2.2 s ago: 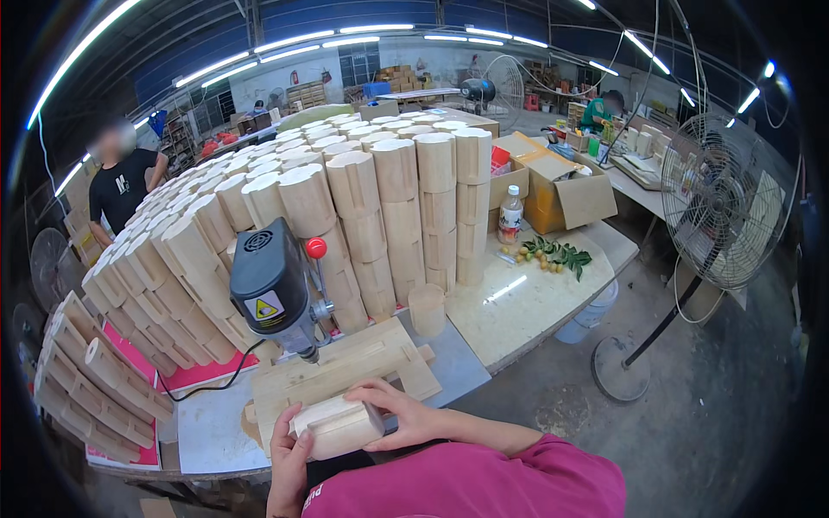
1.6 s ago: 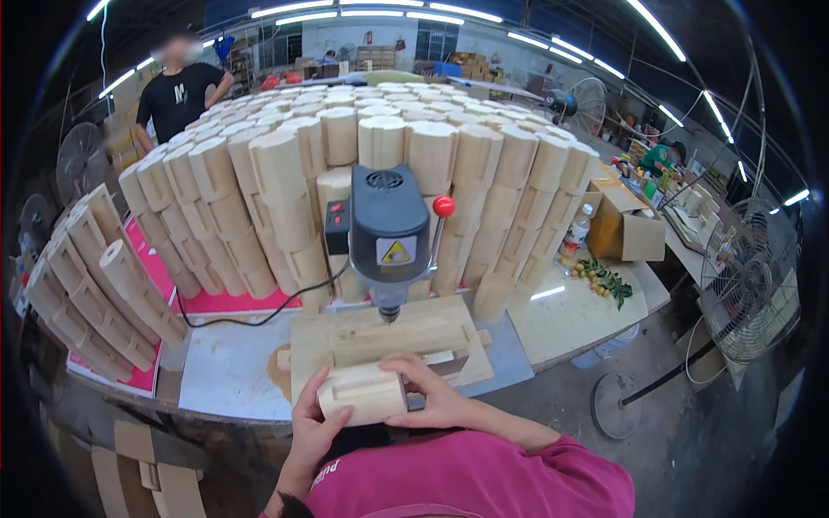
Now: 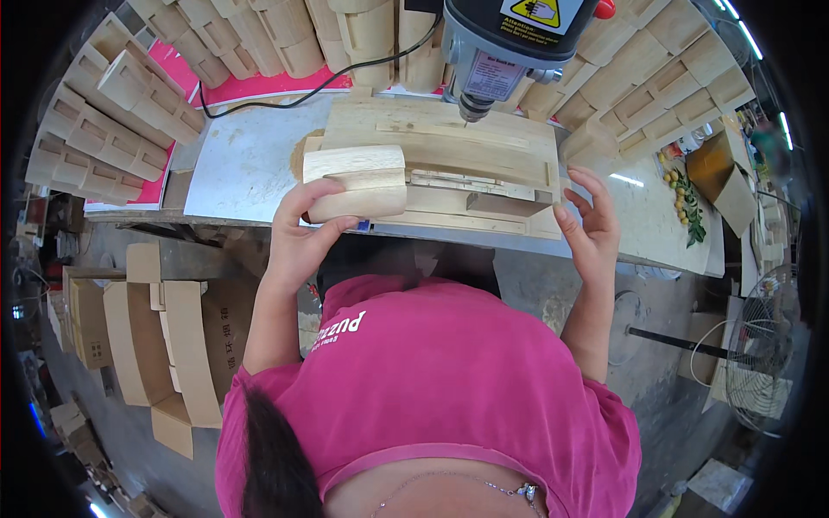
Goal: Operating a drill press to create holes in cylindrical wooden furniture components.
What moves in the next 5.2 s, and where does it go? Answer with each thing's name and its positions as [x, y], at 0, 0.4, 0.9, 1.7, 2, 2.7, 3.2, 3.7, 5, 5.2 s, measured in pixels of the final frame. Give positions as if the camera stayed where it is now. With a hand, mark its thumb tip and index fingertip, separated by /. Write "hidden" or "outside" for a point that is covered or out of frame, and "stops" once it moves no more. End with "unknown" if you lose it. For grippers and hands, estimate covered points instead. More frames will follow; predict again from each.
grooved wooden cylinder: [356, 181] [372, 186] [418, 189] [417, 188] [436, 188] [443, 152] [441, 140] [426, 152] [434, 149] [435, 149]
wooden drilling jig with guide strip: [477, 201] [472, 200] [463, 203] [467, 203] [501, 206] [503, 172] [497, 163] [473, 168] [482, 166] [484, 164]
left hand: [350, 222]/[336, 190] [368, 215]/[359, 186] [399, 211]/[394, 168] [402, 228]/[377, 165] [410, 226]/[396, 178] [414, 186]/[401, 142] [395, 177]/[380, 137] [390, 189]/[384, 158] [402, 185]/[394, 153] [404, 185]/[395, 153]
right hand: [554, 211]/[572, 172] [514, 208]/[520, 184] [493, 205]/[496, 183] [490, 222]/[524, 183] [499, 235]/[529, 191] [508, 199]/[540, 169] [493, 190]/[535, 161] [482, 194]/[528, 164] [486, 193]/[528, 164] [489, 193]/[529, 163]

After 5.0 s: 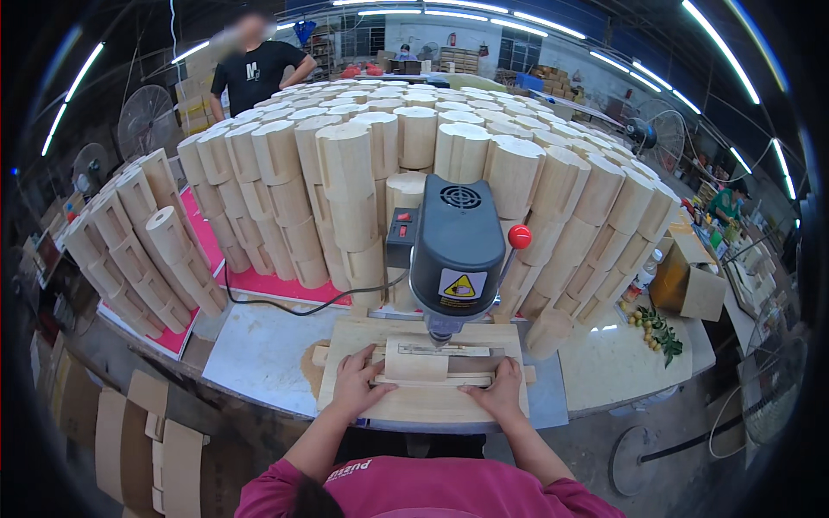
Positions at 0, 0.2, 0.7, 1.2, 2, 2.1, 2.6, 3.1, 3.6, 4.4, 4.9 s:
left hand: [393, 389]/[386, 363] [394, 389]/[387, 363] [396, 388]/[386, 363] [394, 387]/[384, 362] [381, 386]/[381, 361] [380, 388]/[380, 364] [354, 376]/[347, 341] outside outside [380, 227]/[389, 209] [404, 229]/[410, 213]

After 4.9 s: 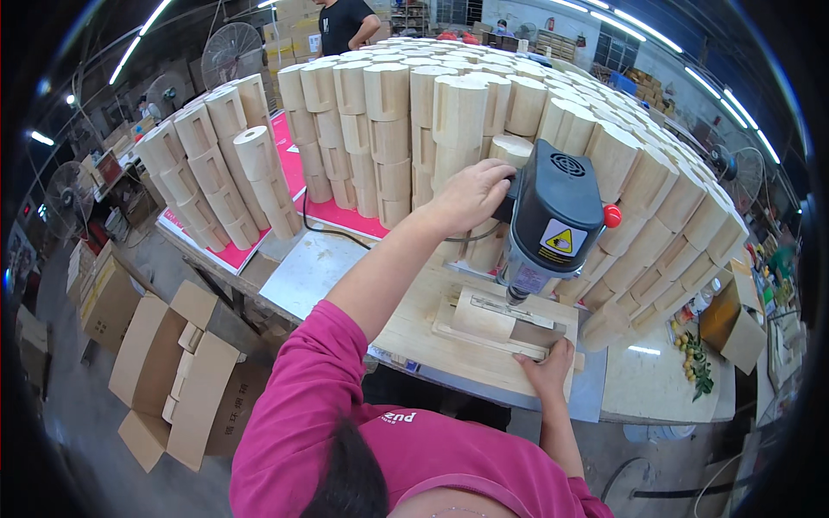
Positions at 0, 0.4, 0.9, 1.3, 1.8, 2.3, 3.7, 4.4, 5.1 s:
grooved wooden cylinder: [484, 316] [484, 316] [484, 316] [483, 314] [490, 319] [483, 315] [483, 314] [504, 321] [507, 318]
wooden drilling jig with guide strip: [523, 333] [526, 332] [526, 333] [526, 332] [533, 337] [524, 333] [526, 333] [544, 335] [550, 330]
drill press feed lever with red knob: [609, 218] [609, 218] [609, 218] [609, 218] [609, 218] [609, 218] [572, 303] [582, 280] [577, 298]
left hand: [506, 183]/[513, 171] [502, 188]/[508, 170] [458, 337]/[457, 306] [455, 339]/[457, 313] [457, 342]/[459, 322] [451, 341]/[457, 321] [450, 342]/[456, 322] [469, 347]/[477, 321] [476, 346]/[472, 325]
right hand: [519, 357]/[553, 340] [519, 357]/[553, 344] [520, 358]/[555, 342] [519, 356]/[554, 341] [522, 360]/[556, 340] [643, 223]/[641, 207] [565, 318]/[566, 324] [594, 275]/[597, 292] [579, 314]/[579, 317]

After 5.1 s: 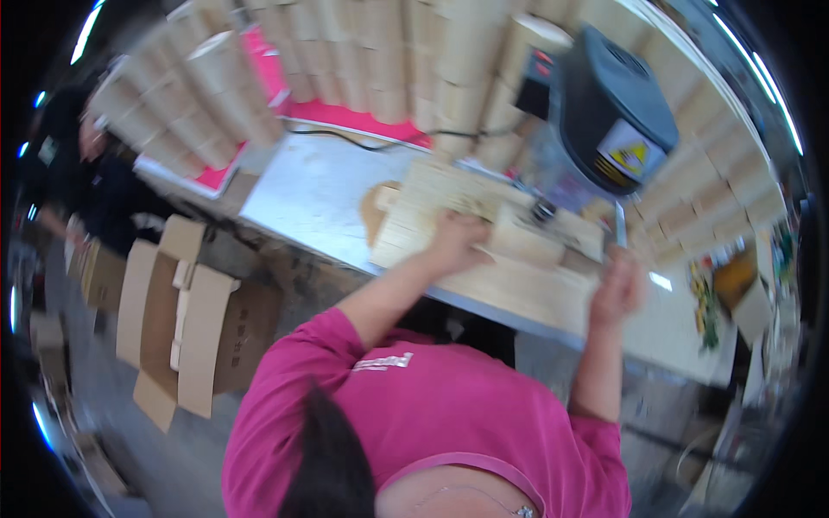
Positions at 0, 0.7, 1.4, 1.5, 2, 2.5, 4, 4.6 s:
grooved wooden cylinder: [527, 237] [531, 237] [395, 240] [411, 254] [490, 281] [497, 267] [502, 231] [503, 234]
wooden drilling jig with guide strip: [574, 255] [578, 254] [506, 295] [520, 292] [535, 303] [541, 298] [548, 255] [550, 257]
drill press feed lever with red knob: [620, 233] [676, 142] [676, 142] [676, 142] [676, 142] [676, 142] hidden [625, 235]
left hand: [489, 264]/[486, 240] [504, 262]/[499, 237] [364, 209]/[368, 226] [388, 223]/[386, 240] [464, 277]/[458, 269] [468, 298]/[466, 249] [462, 257]/[471, 226] [462, 257]/[471, 228]
right hand: [617, 251]/[616, 253] [597, 256]/[599, 235] [555, 311]/[560, 297] [563, 310]/[567, 296] [554, 309]/[558, 297] [557, 306]/[569, 292] [681, 107]/[661, 122] [620, 255]/[616, 259]

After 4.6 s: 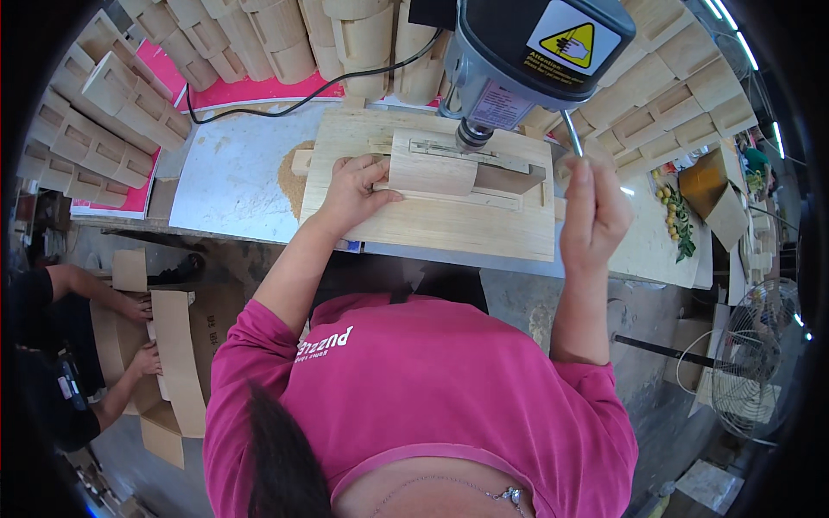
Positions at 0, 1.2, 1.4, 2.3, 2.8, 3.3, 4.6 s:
grooved wooden cylinder: [434, 164] [450, 161] [475, 163] [466, 164] [445, 168] [285, 176] [345, 243]
wooden drilling jig with guide strip: [492, 179] [506, 172] [528, 172] [522, 180] [502, 180] [483, 221] [494, 222]
drill press feed lever with red knob: [574, 140] [564, 113] [565, 151] [623, 30] [625, 42] stops
left hand: [395, 200]/[397, 166] [417, 197]/[413, 169] [440, 199]/[433, 172] [429, 200]/[424, 166] [425, 197]/[420, 172] [254, 181]/[259, 172] [311, 205]/[320, 204]
right hand: [571, 163]/[567, 170] [590, 111]/[590, 134] [560, 173]/[550, 179] [598, 35]/[593, 22] [522, 189]/[534, 164] [539, 228]/[540, 211] [557, 231]/[563, 214]

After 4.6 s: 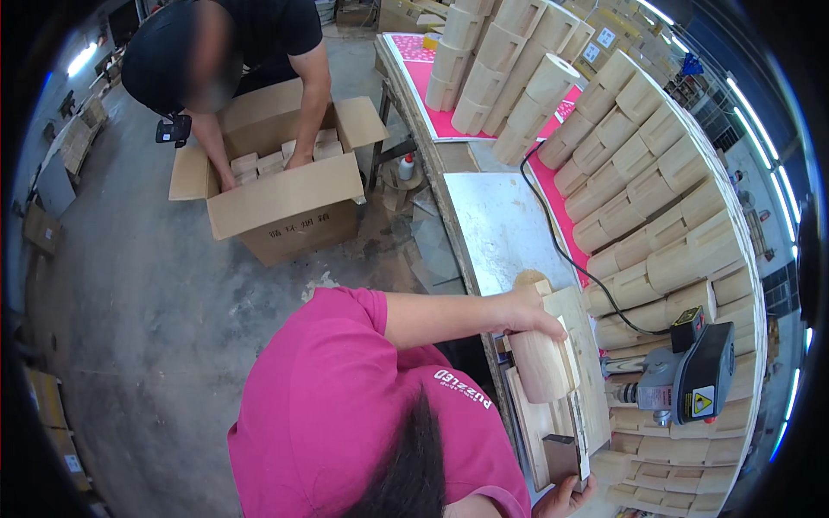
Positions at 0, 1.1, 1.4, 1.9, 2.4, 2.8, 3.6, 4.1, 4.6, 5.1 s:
grooved wooden cylinder: [543, 363] [544, 380] [556, 398] [576, 386] [571, 372] [570, 374] [563, 363] [568, 382] [571, 382] [570, 395]
wooden drilling jig with guide strip: [551, 438] [543, 437] [548, 442] [578, 425] [577, 414] [577, 415] [569, 397] [575, 422] [572, 414] [580, 437]
drill press feed lever with red knob: [708, 421] [708, 421] [708, 421] [708, 421] [708, 421] [709, 417] [630, 427] [690, 419] [676, 448] [685, 438]
left hand: [571, 335]/[555, 333] [561, 347]/[542, 354] [555, 388]/[549, 375] [538, 382]/[572, 359] [536, 368]/[559, 354] [539, 367]/[557, 357] [535, 362]/[553, 353] [540, 380]/[556, 372] stops
right hand: [571, 476]/[579, 473] [554, 473]/[571, 469] [553, 458]/[567, 455] [579, 441]/[596, 439] [607, 435]/[622, 430] [723, 403]/[709, 403] [603, 426]/[606, 430] [714, 391]/[702, 397] [677, 432]/[664, 444] [703, 425]/[692, 432]

